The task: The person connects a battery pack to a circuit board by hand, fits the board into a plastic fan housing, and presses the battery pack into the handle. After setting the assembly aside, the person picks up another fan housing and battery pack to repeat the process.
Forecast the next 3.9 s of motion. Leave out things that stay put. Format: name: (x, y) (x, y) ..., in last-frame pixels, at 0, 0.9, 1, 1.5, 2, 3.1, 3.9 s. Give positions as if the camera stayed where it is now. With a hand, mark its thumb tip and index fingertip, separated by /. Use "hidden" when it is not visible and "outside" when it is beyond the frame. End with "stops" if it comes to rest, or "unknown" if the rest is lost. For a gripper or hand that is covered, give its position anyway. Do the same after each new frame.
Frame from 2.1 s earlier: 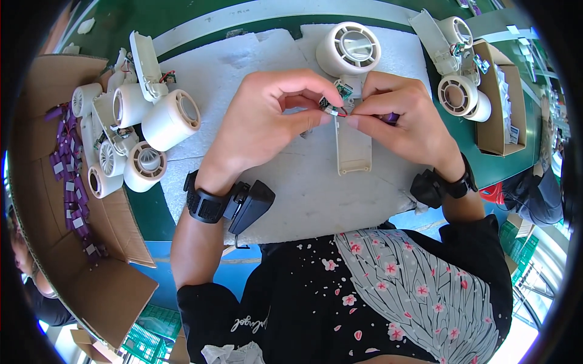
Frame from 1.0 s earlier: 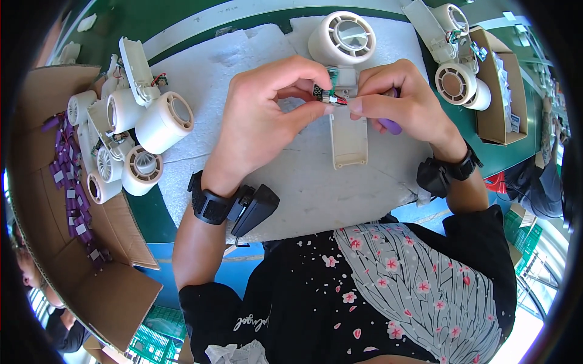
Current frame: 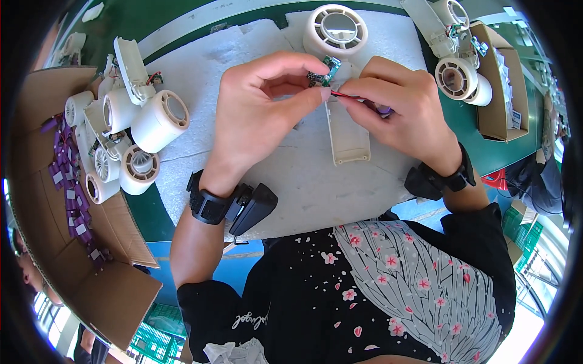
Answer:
small green circuit board: (324, 73) (334, 76) (337, 77) (341, 77) (344, 80) (342, 79) (340, 86)
purple battery pack: (384, 109) (389, 100) (388, 104) (384, 100) stops
left hand: (321, 94)/(327, 72) (320, 96)/(335, 59) (319, 96)/(336, 59) (318, 95)/(331, 63) (319, 96)/(330, 75) (320, 97)/(332, 67) (320, 106)/(334, 71)
right hand: (349, 102)/(349, 95) (350, 99)/(352, 96) (349, 99)/(351, 95) (343, 93)/(344, 63) (341, 93)/(343, 64) (344, 89)/(344, 65) (349, 91)/(348, 77)

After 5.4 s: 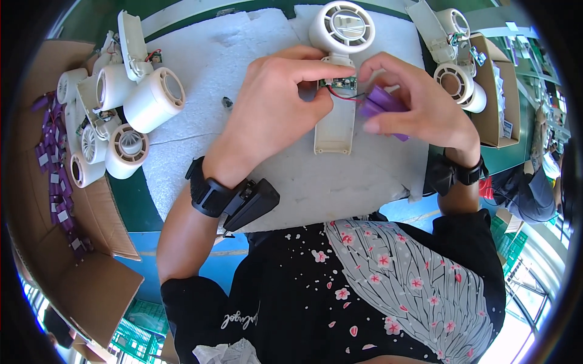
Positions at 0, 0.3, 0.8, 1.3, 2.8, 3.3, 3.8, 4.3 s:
white plastic fan housing: (339, 71) (316, 54) (320, 55) (319, 55) (323, 46) stops
small green circuit board: (339, 83) (318, 60) (322, 63) (322, 66) (325, 53) (326, 60) (330, 60) (333, 57)
purple battery pack: (386, 111) (363, 80) (361, 80) (360, 82) (382, 96) (389, 107) (368, 119) (337, 105)
left hand: (317, 93)/(348, 68) (301, 76)/(326, 47) (304, 77)/(332, 48) (308, 78)/(332, 51) (317, 67)/(335, 41) (316, 77)/(334, 46) (320, 72)/(333, 47) (314, 65)/(331, 43)
right hand: (369, 118)/(370, 97) (383, 85)/(374, 68) (384, 89)/(383, 82) (385, 92)/(386, 85) (372, 99)/(368, 80) (410, 139)/(356, 64) (383, 158)/(350, 67) (350, 134)/(337, 84)

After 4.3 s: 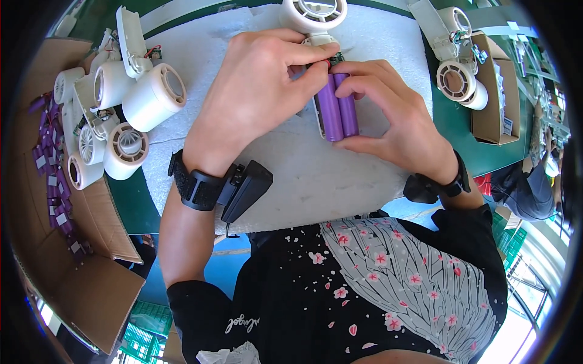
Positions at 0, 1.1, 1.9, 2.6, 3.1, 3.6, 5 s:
white plastic fan housing: (322, 51) (334, 53) (352, 47) (342, 41) (342, 41) (333, 49) (333, 68)
small green circuit board: (332, 59) (333, 62) (327, 68) (327, 63) (321, 60) hidden (330, 80)
purple battery pack: (336, 107) (346, 105) (363, 95) (350, 91) (353, 92) (339, 98) (339, 112)
left hand: (313, 67)/(330, 46) (313, 68)/(329, 48) (335, 97)/(338, 55) (334, 95)/(337, 51) (335, 88)/(338, 48) (322, 96)/(329, 48) (325, 110)/(337, 65)
right hand: (348, 136)/(336, 87) (348, 132)/(361, 110) (361, 129)/(373, 89) (350, 120)/(368, 90) (350, 120)/(366, 88) (340, 124)/(351, 91) (348, 127)/(340, 97)

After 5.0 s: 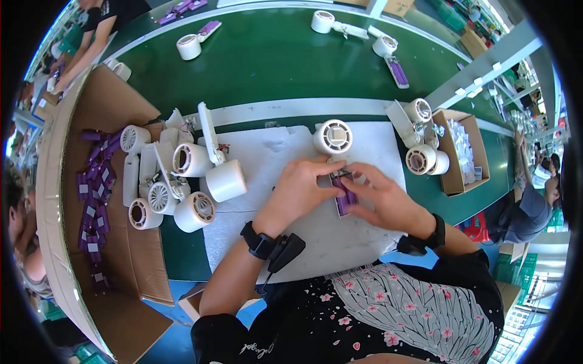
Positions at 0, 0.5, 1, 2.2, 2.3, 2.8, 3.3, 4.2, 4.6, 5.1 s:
white plastic fan housing: (338, 162) (301, 30) (301, 30) (301, 30) (301, 30) hidden hidden hidden hidden hidden
purple battery pack: (344, 195) (304, 41) (304, 41) (304, 41) (304, 41) hidden hidden hidden hidden hidden
white plastic fan housing: (335, 25) (335, 25) (357, 25) (345, 151) stops
small green circuit board: hidden hidden hidden (326, 182) (326, 182) (326, 182) (326, 182) (331, 171) (336, 171) (331, 168)
purple battery pack: hidden hidden hidden (96, 199) (103, 204) (360, 169) (355, 158) (360, 178) stops
left hand: (336, 193)/(343, 162) (320, 161)/(318, 140) (344, 155)/(344, 142) (88, 209)/(88, 208) (111, 226)/(110, 217) (405, 254)/(428, 226) (388, 281)/(390, 237) (329, 184)/(332, 167) (329, 184)/(340, 165) (319, 188)/(337, 173)
right hand: (351, 203)/(346, 184) (331, 52)/(328, 34) (367, 37)/(372, 31) (358, 150)/(360, 137) (356, 154)/(367, 129) (342, 179)/(352, 160) (341, 168)/(351, 156) (346, 176)/(353, 166) (347, 183)/(350, 167) (347, 183)/(349, 166)

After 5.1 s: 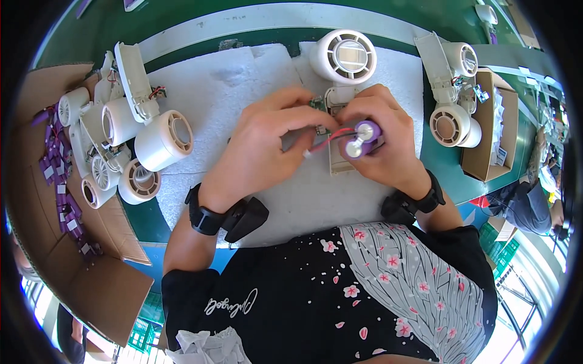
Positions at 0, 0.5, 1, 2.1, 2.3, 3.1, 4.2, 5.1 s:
small green circuit board: (319, 111) (317, 118) (309, 105) (310, 111) (315, 107) (331, 110) (339, 112) (339, 115)
purple battery pack: (363, 138) (392, 120) (375, 140) (371, 134) (371, 134) (371, 133) (367, 131) (379, 135)
left hand: (298, 136)/(325, 121) (317, 140)/(331, 120) (329, 127)/(325, 116) (313, 133)/(320, 100) (309, 131)/(316, 96) (308, 130)/(335, 97) (309, 125)/(324, 107) (321, 132)/(332, 101)
right hand: (340, 135)/(346, 116) (354, 120)/(380, 98) (345, 129)/(353, 118) (338, 132)/(337, 123) (339, 132)/(338, 123) (336, 131)/(338, 114) (336, 124)/(343, 98) (350, 126)/(354, 106)

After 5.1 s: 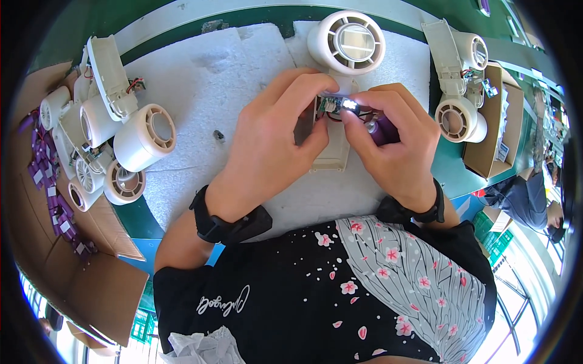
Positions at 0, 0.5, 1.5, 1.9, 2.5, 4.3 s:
white plastic fan housing: (339, 85) (338, 85) (332, 90) (319, 82) (302, 77) (305, 74)
small green circuit board: (338, 105) (339, 103) (336, 107) (324, 100) (305, 90) (304, 86)
purple battery pack: (382, 128) (380, 126) (378, 116) (373, 142) (347, 109) (347, 105)
left hand: (317, 122)/(330, 88) (313, 121)/(330, 86) (309, 109)/(333, 97) (298, 108)/(324, 91) (291, 105)/(307, 81) (288, 101)/(308, 77)
right hand: (350, 116)/(355, 96) (347, 111)/(351, 93) (341, 119)/(349, 89) (361, 158)/(349, 101) (367, 120)/(366, 109) (368, 122)/(378, 120)

